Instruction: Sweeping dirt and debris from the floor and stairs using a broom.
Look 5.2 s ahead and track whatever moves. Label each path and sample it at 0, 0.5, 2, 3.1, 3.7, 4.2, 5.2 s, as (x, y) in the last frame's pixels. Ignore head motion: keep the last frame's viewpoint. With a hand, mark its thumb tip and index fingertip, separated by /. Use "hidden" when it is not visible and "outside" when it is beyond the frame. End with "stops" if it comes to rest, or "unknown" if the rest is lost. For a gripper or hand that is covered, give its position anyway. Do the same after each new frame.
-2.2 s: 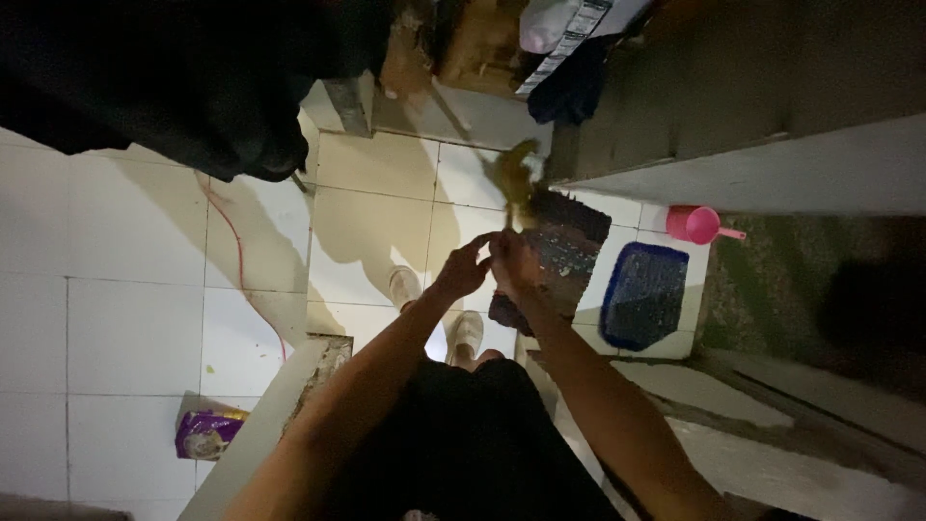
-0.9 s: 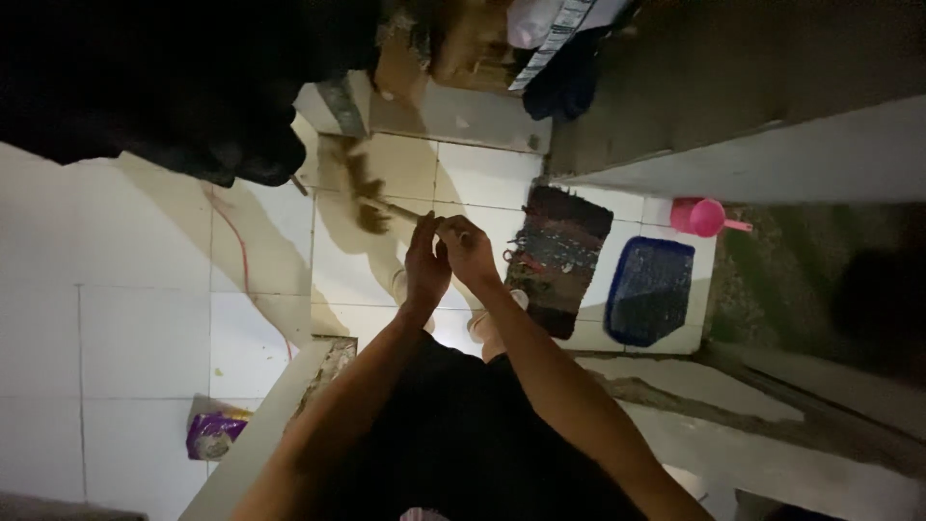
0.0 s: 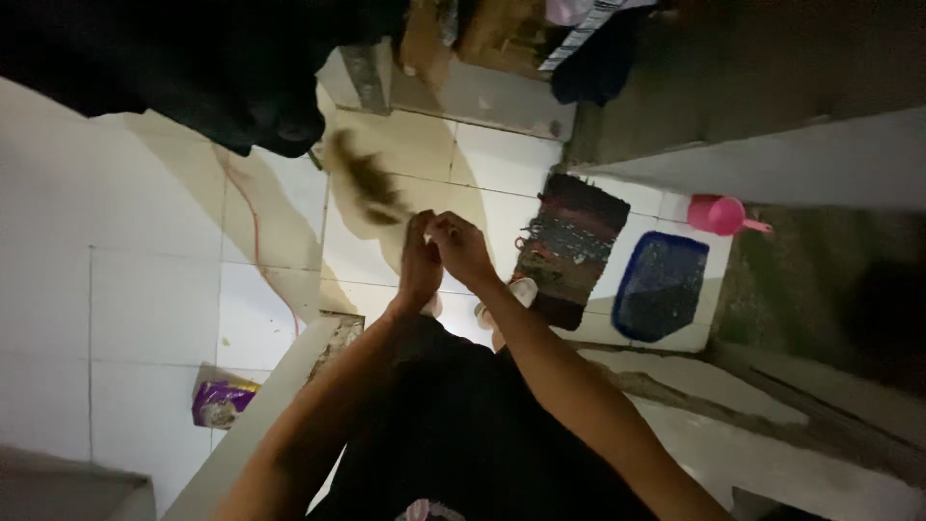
straw broom with wooden handle: (385, 201) (480, 227) (857, 345) (834, 286) (810, 272) (710, 239) (712, 246)
left hand: (433, 238)/(432, 215) (514, 294)/(517, 273) (797, 380)/(807, 377) (799, 338)/(797, 334) (786, 346)/(795, 337) (709, 290)/(708, 280) (695, 289)/(692, 281)
right hand: (435, 227)/(433, 226) (503, 287)/(507, 282) (851, 402)/(845, 392) (795, 330)/(809, 314) (845, 384)/(850, 359) (750, 305)/(738, 290) (776, 301)/(761, 298)

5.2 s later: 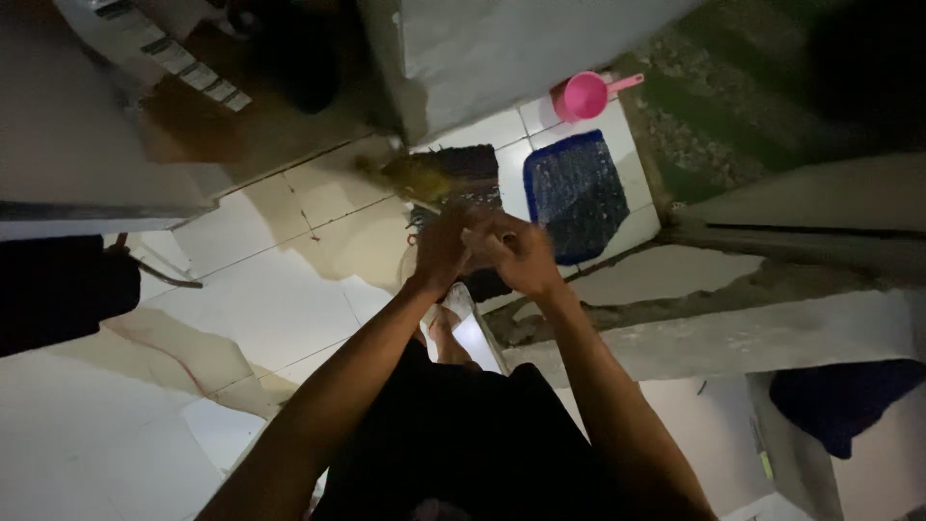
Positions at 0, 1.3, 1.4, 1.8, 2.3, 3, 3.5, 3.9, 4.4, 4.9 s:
straw broom with wooden handle: (425, 198) (472, 207) (495, 185) (514, 181) (555, 184) (507, 174) (458, 214) (496, 220) (373, 292) (331, 264)
left hand: (474, 235)/(472, 227) (516, 237)/(532, 223) (521, 230)/(537, 213) (487, 213)/(495, 189) (567, 240)/(573, 227) (505, 224)/(506, 217) (504, 257)/(502, 249) (496, 273)/(487, 271) (435, 301)/(426, 296) (403, 278)/(401, 259)
right hand: (476, 235)/(474, 235) (577, 234)/(560, 238) (553, 228)/(558, 216) (478, 247)/(494, 214) (574, 254)/(579, 242) (505, 223)/(513, 216) (500, 289)/(499, 267) (481, 271)/(478, 264) (432, 339)/(426, 339) (362, 289)/(363, 289)

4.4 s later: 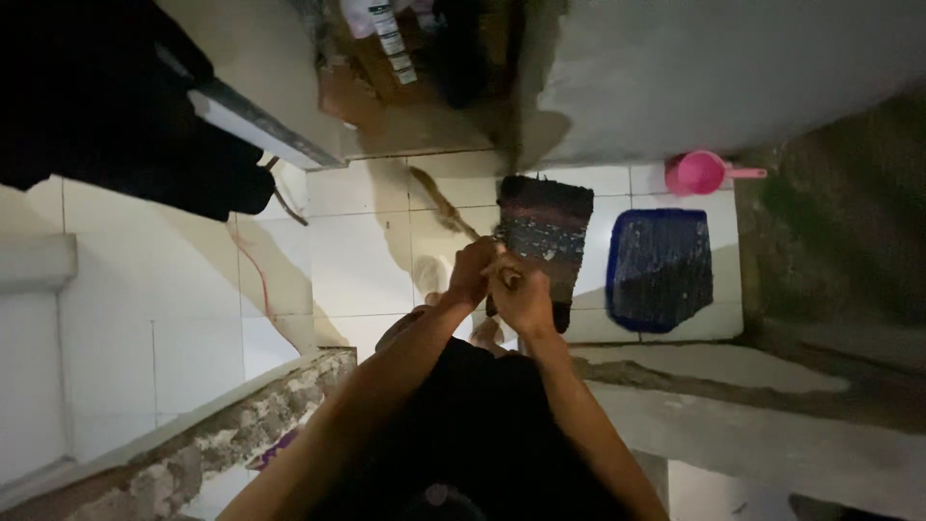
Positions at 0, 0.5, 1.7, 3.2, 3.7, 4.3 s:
straw broom with wooden handle: (460, 224) (440, 181) (254, 178) (335, 192) (167, 254) (358, 224)
left hand: (504, 262)/(498, 256) (489, 219)/(493, 203) (343, 217)/(346, 195) (359, 231)/(362, 216) (246, 272)/(245, 238) (377, 280)/(380, 250)
right hand: (495, 272)/(490, 272) (460, 199)/(460, 202) (296, 193)/(294, 199) (314, 224)/(315, 224) (250, 255)/(264, 250) (347, 267)/(356, 269)

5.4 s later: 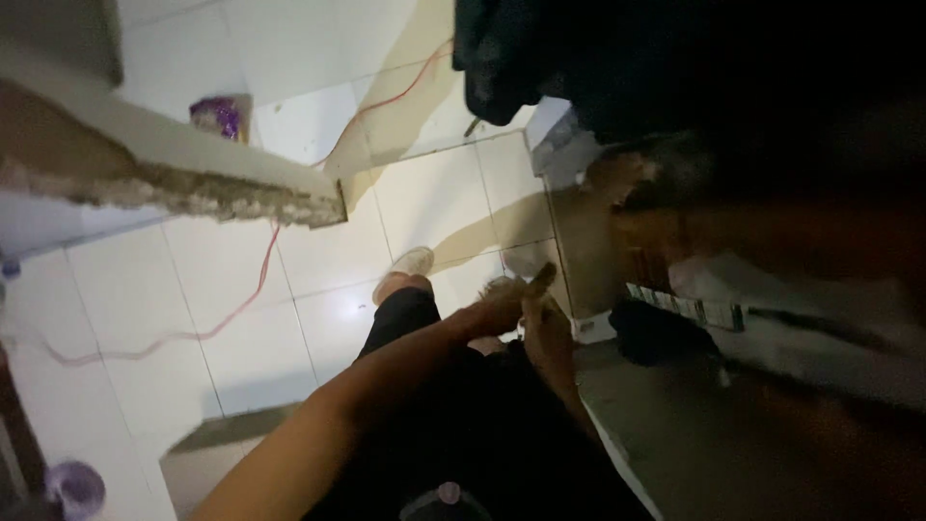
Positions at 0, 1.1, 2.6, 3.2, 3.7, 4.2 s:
straw broom with wooden handle: (521, 289) (251, 320) (232, 380) (123, 344) outside outside
left hand: (517, 319)/(537, 287) (301, 284)/(294, 257) (273, 312)/(245, 294) (196, 319)/(171, 314) outside outside
right hand: (528, 297)/(526, 313) (280, 275)/(282, 269) (220, 317)/(229, 307) (138, 368)/(124, 360) outside outside

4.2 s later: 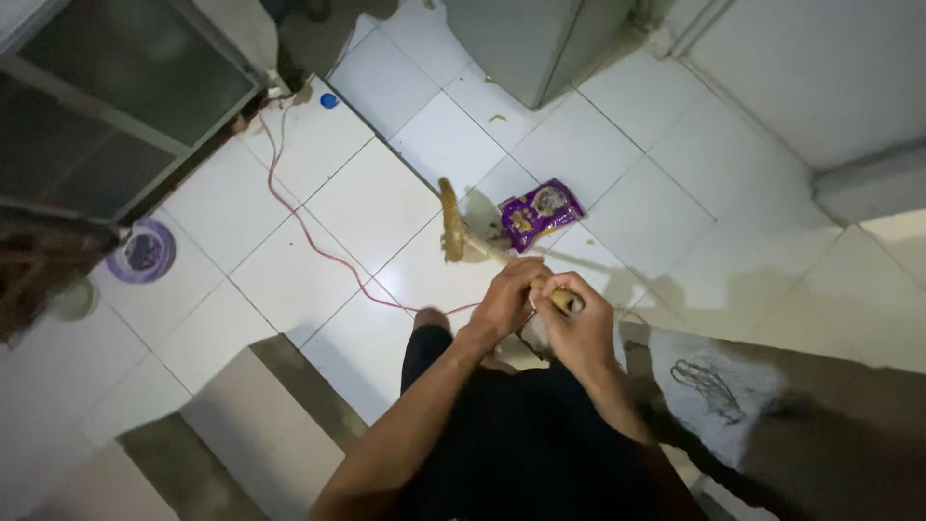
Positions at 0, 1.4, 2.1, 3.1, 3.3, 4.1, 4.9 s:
straw broom with wooden handle: (480, 247) outside outside outside outside outside outside
left hand: (539, 292)/(546, 278) (381, 15)/(397, 0) outside outside outside outside outside
right hand: (535, 293)/(546, 292) outside outside outside outside outside outside

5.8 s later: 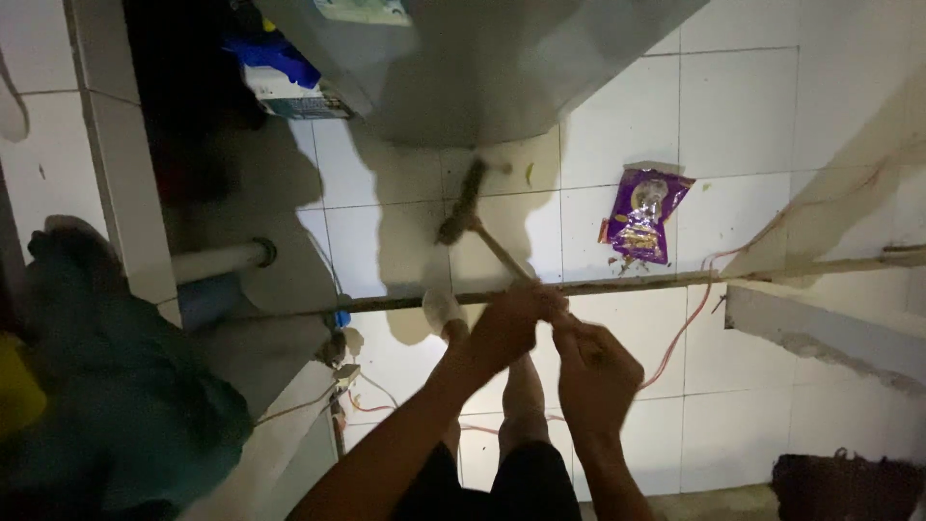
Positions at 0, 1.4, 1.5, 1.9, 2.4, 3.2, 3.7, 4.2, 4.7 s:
straw broom with wooden handle: (495, 249) (606, 256) (568, 246) (559, 226) (685, 237) (415, 235) (505, 256) (498, 242) (384, 246)
left hand: (533, 317)/(563, 305) (613, 344)/(632, 331) (593, 324)/(612, 305) (603, 291)/(610, 290) (696, 326)/(713, 332) (452, 284)/(457, 267) (544, 310)/(550, 300) (537, 315)/(547, 299) (446, 293)/(451, 283)
right hand: (562, 324)/(565, 321) (652, 367)/(659, 346) (631, 350)/(631, 337) (607, 303)/(612, 300) (732, 355)/(725, 355) (476, 282)/(477, 285) (533, 311)/(530, 307) (525, 319)/(532, 312) (447, 300)/(452, 296)

